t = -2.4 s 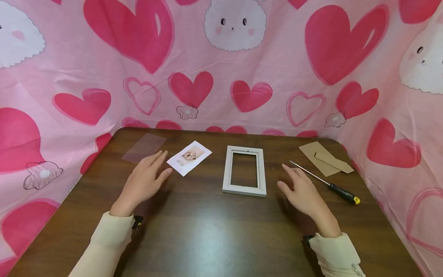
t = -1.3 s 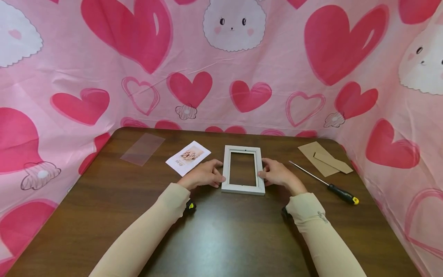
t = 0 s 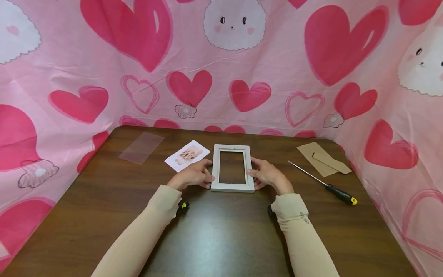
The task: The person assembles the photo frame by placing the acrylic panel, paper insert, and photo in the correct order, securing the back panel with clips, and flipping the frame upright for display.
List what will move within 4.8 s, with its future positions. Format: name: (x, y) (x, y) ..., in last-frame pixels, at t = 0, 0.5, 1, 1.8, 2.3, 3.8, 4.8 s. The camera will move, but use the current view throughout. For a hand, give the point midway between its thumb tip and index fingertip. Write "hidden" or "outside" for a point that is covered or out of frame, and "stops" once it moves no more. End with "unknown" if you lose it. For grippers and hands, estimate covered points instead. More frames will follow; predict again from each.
left hand: (213, 173) (213, 173) (198, 155) (131, 148) (128, 153) (125, 153) (138, 165)

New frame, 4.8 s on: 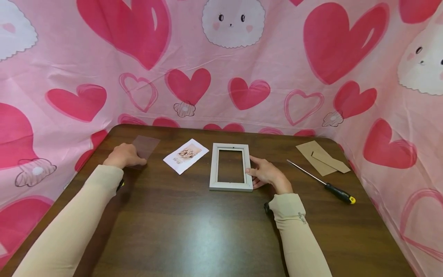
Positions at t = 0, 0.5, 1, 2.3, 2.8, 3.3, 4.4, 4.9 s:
clear acrylic panel: (141, 151) (143, 151) (142, 148) (195, 144) (220, 152) (228, 161) (231, 165) (231, 165)
left hand: (136, 164) (141, 167) (141, 159) (184, 148) (209, 156) (220, 163) (221, 162) (224, 163)

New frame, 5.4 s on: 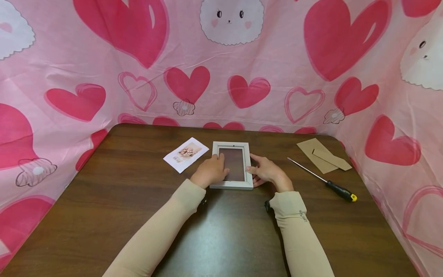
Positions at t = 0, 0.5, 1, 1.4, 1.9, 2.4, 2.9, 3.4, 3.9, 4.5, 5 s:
printed paper photo: (186, 155) (186, 155) (186, 155) (186, 155) (186, 155) (186, 155) (191, 153) (192, 151) (184, 134) (187, 144) (207, 150)
left hand: (225, 162) (225, 162) (225, 164) (225, 165) (218, 153) (194, 149) (192, 156) (190, 154) (177, 135) (178, 137) (200, 144)

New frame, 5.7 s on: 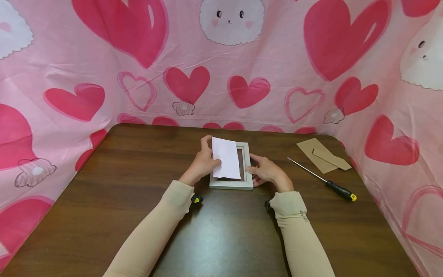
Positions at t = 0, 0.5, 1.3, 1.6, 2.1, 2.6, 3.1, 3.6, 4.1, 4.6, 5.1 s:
left hand: (215, 149) (225, 156) (228, 161) (228, 161) (228, 162) (228, 161) (228, 160) (222, 153) (214, 156) (212, 158) (212, 159)

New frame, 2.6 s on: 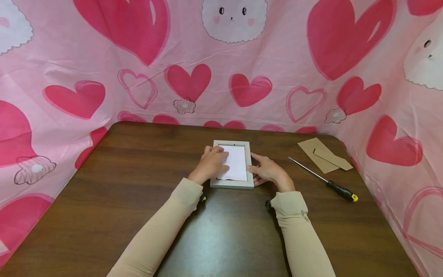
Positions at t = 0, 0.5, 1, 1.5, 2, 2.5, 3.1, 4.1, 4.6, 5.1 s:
left hand: (229, 160) (229, 159) (223, 152) (215, 154) (213, 157) stops
right hand: (248, 162) (249, 162) (248, 161) (248, 162) (248, 162) (248, 162) (259, 154) (331, 151) (332, 155) (335, 158)

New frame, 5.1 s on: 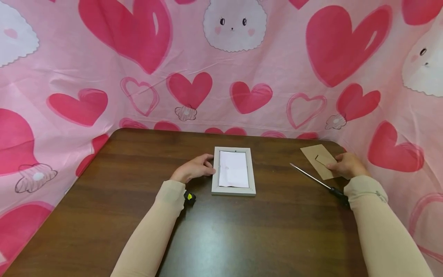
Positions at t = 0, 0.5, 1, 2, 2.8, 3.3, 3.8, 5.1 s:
brown back panel with stand: (323, 162) (324, 158) (320, 148) (256, 149) (237, 162) (236, 164) (234, 165) (233, 168)
right hand: (337, 164) (338, 160) (334, 146) (266, 150) (246, 162) (244, 164) stops

